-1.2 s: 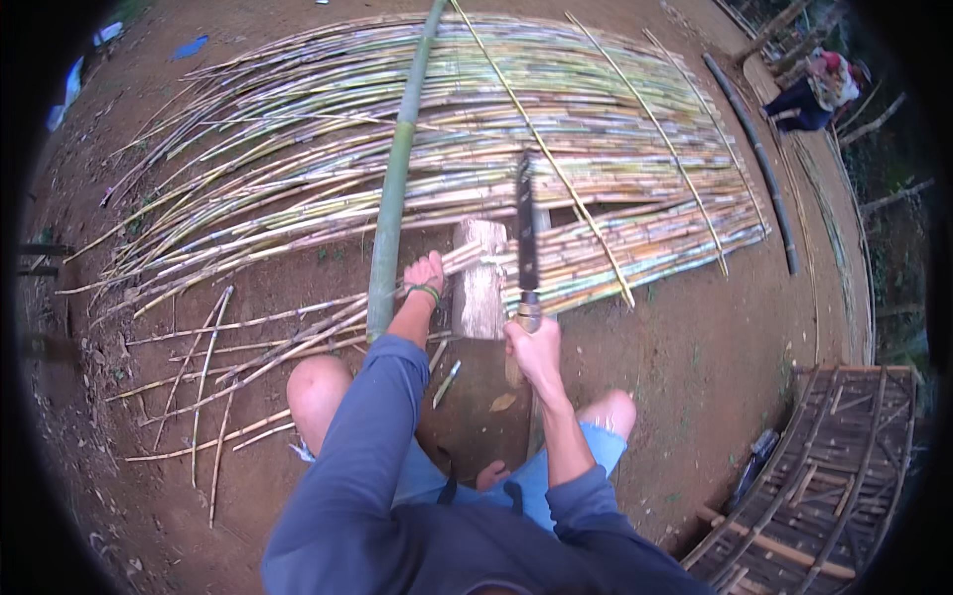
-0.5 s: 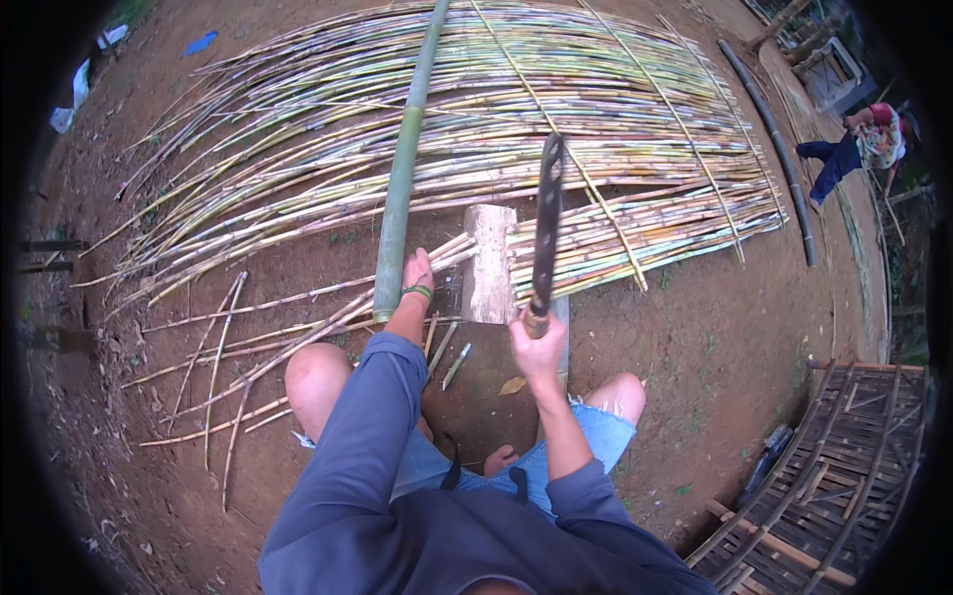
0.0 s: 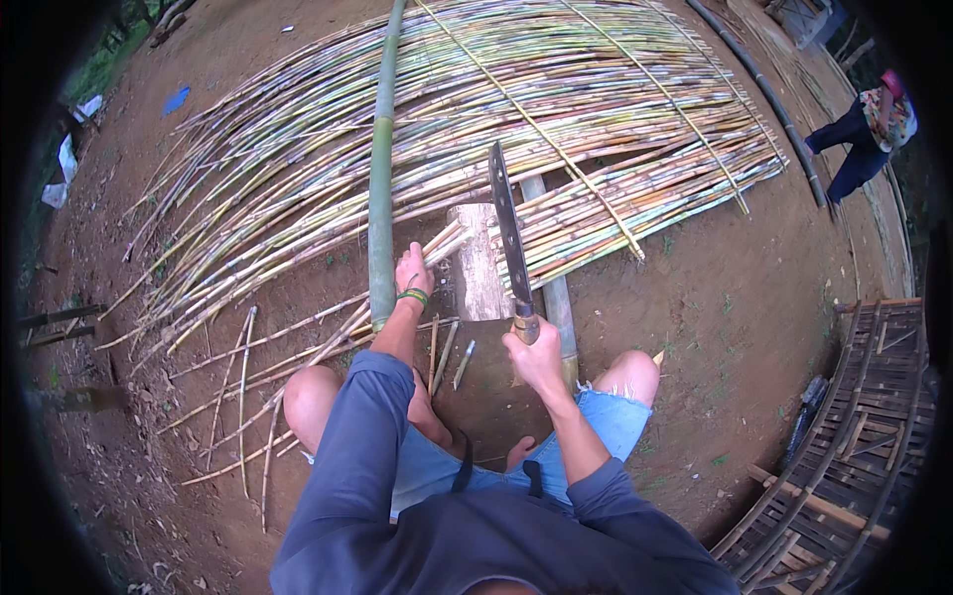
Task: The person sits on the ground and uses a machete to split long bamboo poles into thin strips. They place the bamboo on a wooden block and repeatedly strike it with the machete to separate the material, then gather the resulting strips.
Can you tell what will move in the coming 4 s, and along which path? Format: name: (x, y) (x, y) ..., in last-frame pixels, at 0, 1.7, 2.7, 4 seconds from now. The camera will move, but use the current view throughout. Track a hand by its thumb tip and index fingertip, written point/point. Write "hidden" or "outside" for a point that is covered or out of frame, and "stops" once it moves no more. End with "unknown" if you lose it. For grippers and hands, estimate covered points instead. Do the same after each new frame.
machete with wooden handle: (514, 256) (648, 295) (634, 264) (654, 279)
bunch of thin bamboo cane ends: (357, 315) hidden (315, 418) (315, 418)
right hand: (511, 337)/(518, 339) (635, 302)/(633, 307) (609, 291)/(610, 292) (624, 306)/(624, 308)

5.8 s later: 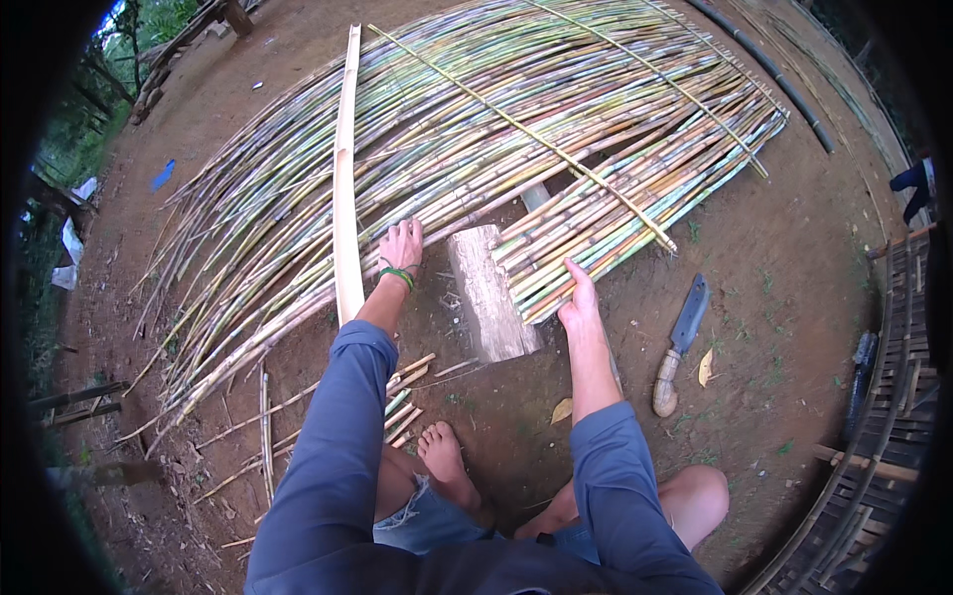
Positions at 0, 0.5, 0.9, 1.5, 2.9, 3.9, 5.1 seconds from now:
machete with wooden handle: (681, 339) (681, 339) (681, 339) (681, 339) (512, 265) (500, 191) (529, 288)
lashed panel of thin bamboo canes: (479, 156) (485, 161) (466, 149) (469, 135) (441, 139) stops
left hand: (411, 239)/(412, 220) (410, 253)/(413, 232) (429, 278)/(422, 235) (457, 256)/(428, 223) (442, 257)/(421, 226) (447, 257)/(426, 227) (470, 279)/(431, 219)
right hand: (567, 257)/(563, 250) (565, 265)/(563, 255) (572, 284)/(568, 279) (614, 303)/(612, 309) (505, 320)/(511, 335) (510, 246)/(504, 286) (525, 330)/(539, 333)

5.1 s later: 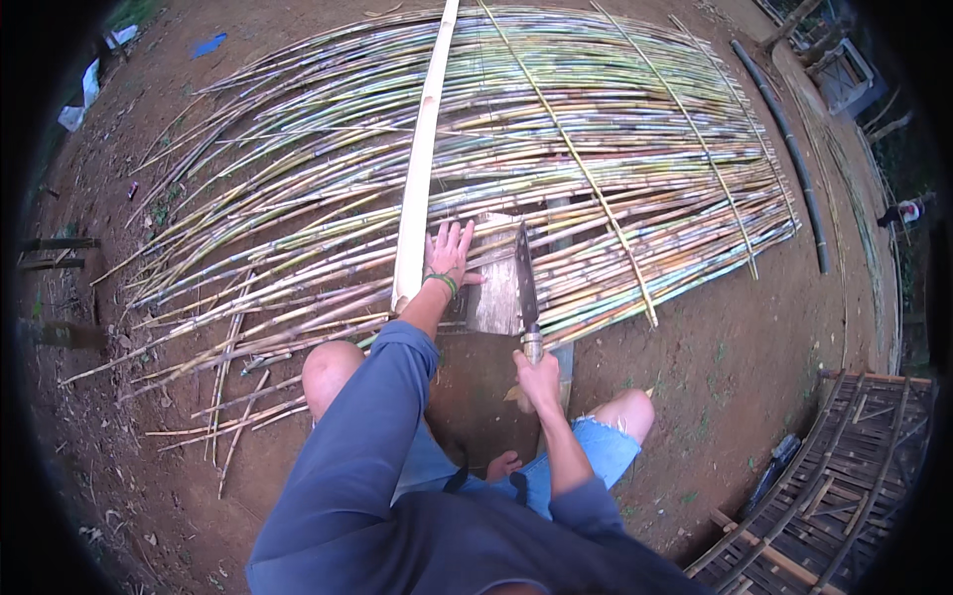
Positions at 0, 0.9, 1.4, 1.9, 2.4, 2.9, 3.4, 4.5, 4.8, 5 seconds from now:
machete with wooden handle: (529, 305) (557, 261) (524, 300) (530, 289) (515, 278) (521, 286) (525, 302) (481, 374) (636, 359) (657, 379)
bunch of thin bamboo cane ends: hidden hidden hidden hidden (338, 317) (343, 311) (342, 323) (179, 219) (219, 276) hidden
left hand: (479, 278)/(465, 215) (476, 280)/(471, 227) (465, 272)/(469, 233) (453, 272)/(457, 224) (455, 286)/(460, 238) (460, 278)/(463, 240) (428, 277)/(431, 267) (201, 212)/(185, 219) (244, 279)/(223, 276) (293, 296)/(261, 261)
right hand: (520, 343)/(528, 347) (538, 324)/(540, 340) (512, 341)/(520, 362) (519, 333)/(524, 345) (511, 325)/(515, 333) (512, 323)/(516, 333) (512, 338)/(517, 346) (500, 434)/(512, 427) (597, 393)/(607, 393) (621, 381)/(630, 395)

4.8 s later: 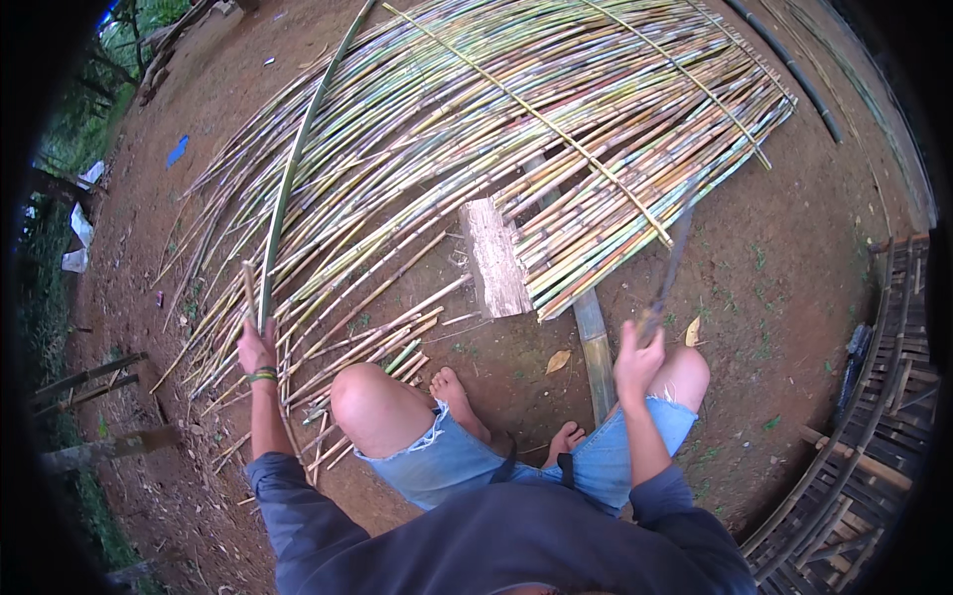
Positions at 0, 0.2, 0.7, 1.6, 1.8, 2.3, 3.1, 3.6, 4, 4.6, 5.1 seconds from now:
machete with wooden handle: (666, 280) (702, 298) (661, 320) (661, 320) (661, 320) (661, 320) (662, 314) (688, 314) (662, 274) (519, 249) (528, 220)
lashed panel of thin bamboo canes: (481, 131) (481, 131) (481, 131) (476, 134) (482, 134) (482, 150) (471, 146) stops
left hand: (271, 319)/(253, 322) (320, 321)/(283, 300) (413, 248)/(394, 211) (408, 228)/(405, 226) (412, 240)/(411, 237) (420, 265)/(411, 244) (424, 218)/(423, 221) (444, 215)/(435, 209) (449, 210)/(440, 197) (470, 227)/(444, 194) (479, 239)/(440, 193)
right hand: (627, 324)/(640, 322) (660, 309)/(675, 321) (613, 283)/(617, 289) (577, 262)/(579, 255) (582, 275)/(585, 268) (574, 294)/(577, 291) (619, 325)/(642, 334) (683, 306)/(672, 311) (632, 315)/(634, 312) (516, 290)/(525, 294) (514, 271)/(523, 274)

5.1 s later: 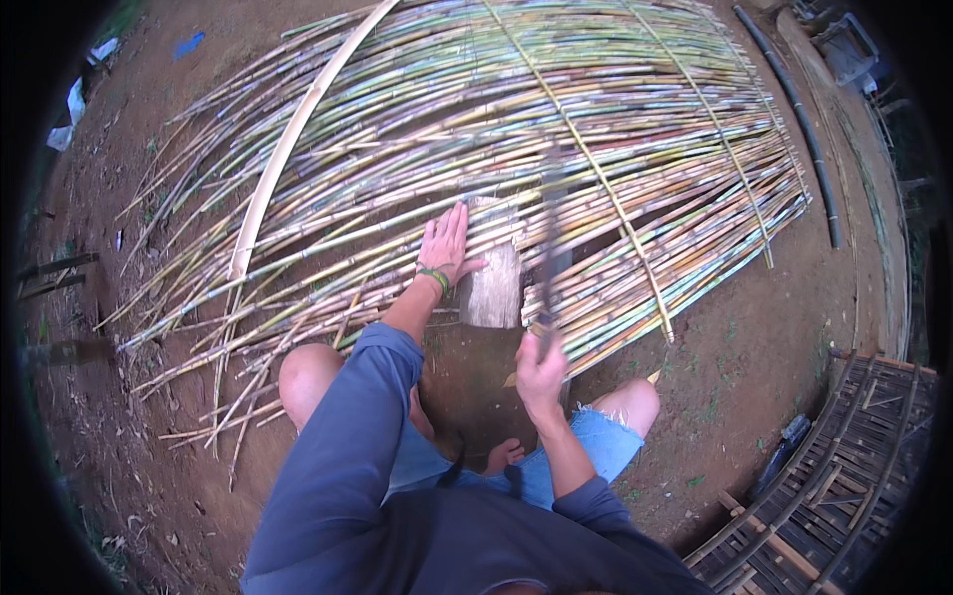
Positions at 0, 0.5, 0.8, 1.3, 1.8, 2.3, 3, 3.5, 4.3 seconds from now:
machete with wooden handle: (548, 268) (623, 220) (537, 305) (524, 298) (531, 295) (537, 305) (582, 210) (571, 259) (698, 174)
left hand: (487, 265)/(462, 204) (449, 265)/(432, 216) (458, 255)/(443, 209) (458, 250)/(441, 207) (437, 232)/(442, 196) (442, 245)/(443, 208) (432, 244)/(435, 211) (440, 237)/(447, 209) (437, 231)/(440, 213)
right hand: (529, 334)/(533, 332) (589, 333)/(571, 319) (538, 341)/(536, 362) (518, 327)/(526, 338) (527, 314)/(530, 339) (538, 331)/(539, 343) (567, 279)/(555, 297) (564, 335)/(555, 356) (605, 291)/(603, 270)

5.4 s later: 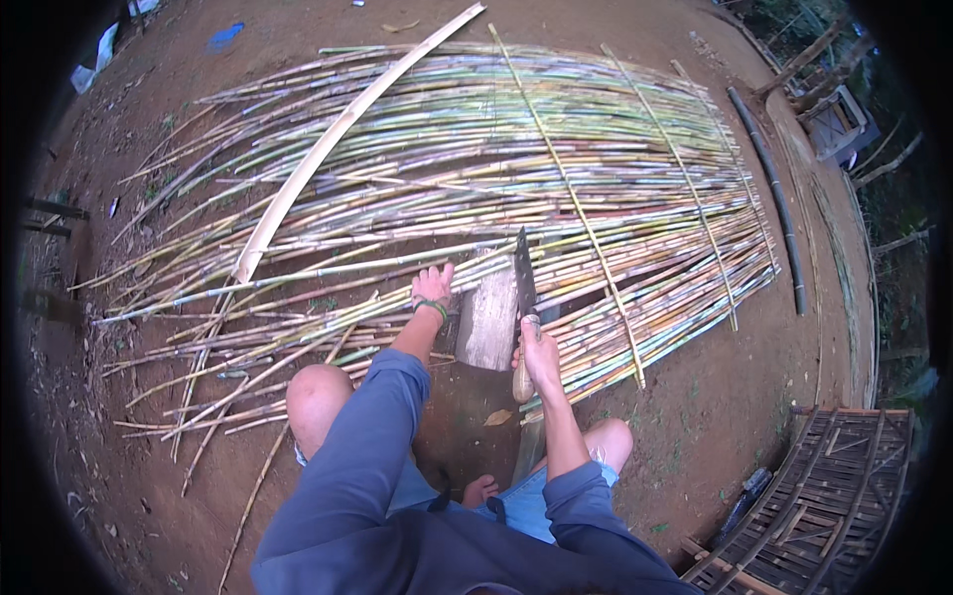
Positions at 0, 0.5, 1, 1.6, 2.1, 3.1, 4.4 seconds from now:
machete with wooden handle: (526, 302) (582, 279) (551, 316) (547, 287) (557, 311) (549, 299) (527, 315)
bunch of thin bamboo cane ends: (357, 312) (366, 309) (371, 315) (317, 310) (319, 331) (354, 319) (354, 319)
left hand: (443, 279)/(446, 269) (452, 284)/(453, 271) (449, 287)/(449, 274) (390, 273)/(388, 257) (393, 299)/(387, 280) (516, 264)/(507, 268) (441, 293)/(435, 299)
right hand: (523, 318)/(515, 341) (578, 300)/(563, 322) (552, 343)/(539, 370) (545, 307)/(533, 331) (563, 297)/(559, 327) (548, 322)/(537, 344) (529, 330)/(513, 361)

